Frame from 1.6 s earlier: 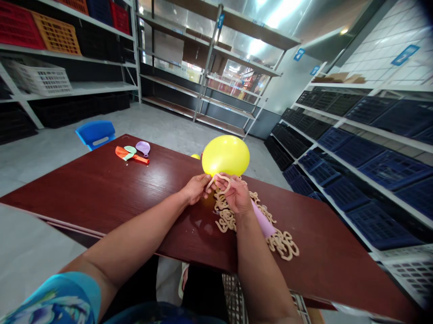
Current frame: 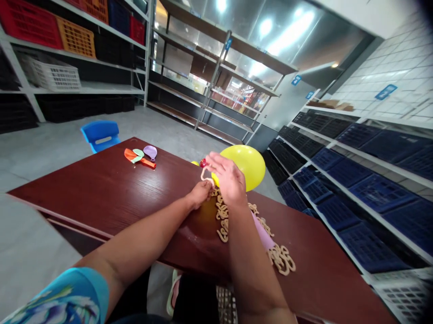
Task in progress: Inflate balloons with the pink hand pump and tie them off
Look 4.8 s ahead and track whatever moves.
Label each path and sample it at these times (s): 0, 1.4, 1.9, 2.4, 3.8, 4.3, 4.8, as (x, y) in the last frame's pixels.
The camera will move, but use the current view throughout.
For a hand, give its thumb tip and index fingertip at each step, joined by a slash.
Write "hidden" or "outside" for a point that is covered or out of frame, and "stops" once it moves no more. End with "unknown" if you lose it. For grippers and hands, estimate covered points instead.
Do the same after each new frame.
yellow inflated balloon: (244, 167) (242, 159) (230, 158) (226, 164) (221, 154) (221, 163) (215, 161)
short piece of beige string: (206, 177) (209, 179) (211, 183) (212, 185) (214, 186) (212, 186) (221, 191)
left hand: (215, 181)/(212, 188) (212, 177)/(208, 183) (208, 179)/(208, 187) (210, 181)/(210, 189) (214, 182)/(212, 189) (214, 182)/(211, 193) (222, 189)/(216, 197)
right hand: (230, 166)/(217, 160) (214, 186)/(213, 189) (215, 188)/(212, 186) (219, 187)/(214, 187) (219, 185)/(216, 187) (215, 186)/(215, 188) (230, 184)/(228, 186)

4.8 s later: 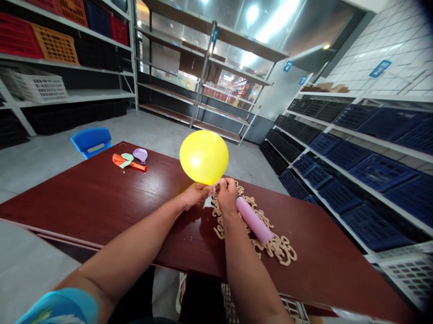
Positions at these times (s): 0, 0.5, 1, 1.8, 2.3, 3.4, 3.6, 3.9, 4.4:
yellow inflated balloon: (204, 157) (201, 163) (212, 155) (195, 139) (196, 157) hidden hidden hidden hidden
light purple balloon: (140, 154) (140, 154) (140, 154) (140, 154) (141, 152) (204, 182) (205, 187) (208, 182) (193, 181)
short piece of beige string: (214, 188) (216, 194) (209, 182) (192, 162) hidden hidden hidden hidden hidden
left hand: (214, 186)/(209, 194) (218, 195)/(210, 202) (202, 178)/(202, 186) (198, 168)/(193, 162) (155, 158)/(150, 155) (197, 181)/(199, 179) (196, 176)/(203, 180) (195, 178)/(203, 188) (196, 179)/(198, 178)
right hand: (223, 180)/(221, 182) (225, 180)/(221, 183) (216, 181)/(214, 182) (203, 190)/(202, 189) (202, 191)/(200, 191) (199, 190)/(200, 183) (201, 188)/(200, 185) (209, 183)/(205, 180) (197, 192)/(193, 189)

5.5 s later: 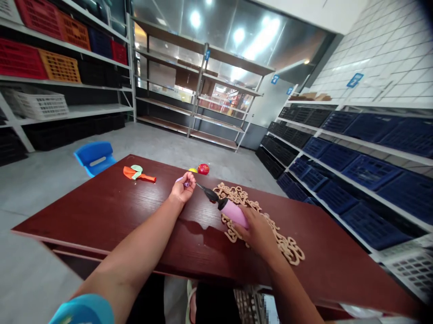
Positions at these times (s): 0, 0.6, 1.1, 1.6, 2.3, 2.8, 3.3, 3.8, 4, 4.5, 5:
light purple balloon: (182, 181) (182, 179) (173, 181) (173, 180) (170, 135) (194, 137) (179, 120) (185, 124) (197, 140) (199, 112) (212, 114)
pink hand pump: (233, 212) (223, 208) (211, 195) (205, 197) (212, 189) (211, 190) (210, 188) (211, 192) (211, 192) (211, 188) (214, 191)
left hand: (187, 176)/(188, 173) (194, 177)/(193, 173) (185, 172)/(185, 171) (178, 169)/(179, 180) (179, 137)/(176, 147) (202, 141)/(197, 155) (189, 131)/(194, 133) (195, 146)/(197, 141) (203, 158)/(205, 153) (203, 141)/(202, 134) (215, 143)/(211, 145)
right hand: (237, 222)/(239, 207) (227, 219)/(229, 205) (214, 206)/(216, 191) (209, 207)/(212, 192) (218, 203)/(223, 194) (214, 203)/(220, 195) (215, 202)/(220, 192) (216, 204)/(219, 194) stops

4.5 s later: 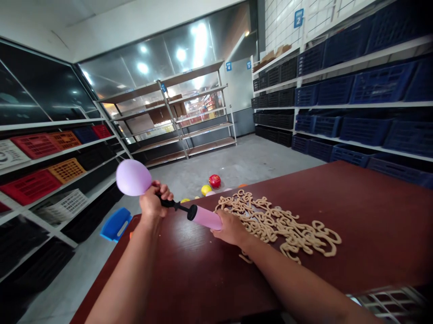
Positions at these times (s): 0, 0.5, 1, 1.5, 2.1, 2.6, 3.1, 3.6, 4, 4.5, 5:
light purple balloon: (133, 178) (141, 175) (120, 190) (121, 181) (103, 190) (122, 181) (121, 190) (112, 176) (140, 182) (75, 174) (137, 192)
left hand: (162, 188)/(158, 183) (173, 184)/(169, 189) (156, 192)/(151, 196) (161, 187)/(157, 190) (149, 193)/(144, 197) (165, 187)/(160, 191) (164, 193)/(160, 198) (163, 184)/(158, 187) (181, 190)/(177, 194) (142, 181)/(136, 184) (179, 187)/(183, 191)

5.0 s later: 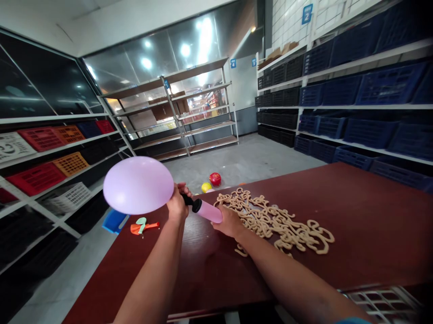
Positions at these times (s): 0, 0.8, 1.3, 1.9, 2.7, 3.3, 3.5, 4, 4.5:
light purple balloon: (139, 185) (116, 170) (112, 178) (109, 169) (71, 168) (129, 173) (90, 168) (128, 164) (117, 177)
left hand: (179, 182)/(183, 186) (165, 170)/(168, 185) (162, 173)/(163, 187) (162, 169)/(165, 181) (139, 166)/(142, 178) (172, 175)/(176, 187) (149, 169)/(152, 181) (173, 171)/(174, 182) (163, 176)/(164, 186)

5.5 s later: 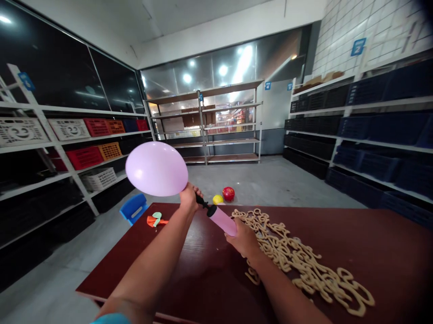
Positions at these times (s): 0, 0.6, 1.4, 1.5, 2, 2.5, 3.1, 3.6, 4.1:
light purple balloon: (157, 169) (152, 167) (125, 161) (132, 165) (164, 176) (128, 164) (161, 169) (129, 156) (161, 177)
left hand: (192, 178)/(191, 187) (187, 177)/(188, 186) (168, 170)/(167, 178) (172, 172)/(172, 179) (199, 188)/(198, 196) (170, 173)/(170, 181) (197, 183)/(196, 191) (173, 170)/(172, 177) (199, 188)/(197, 196)

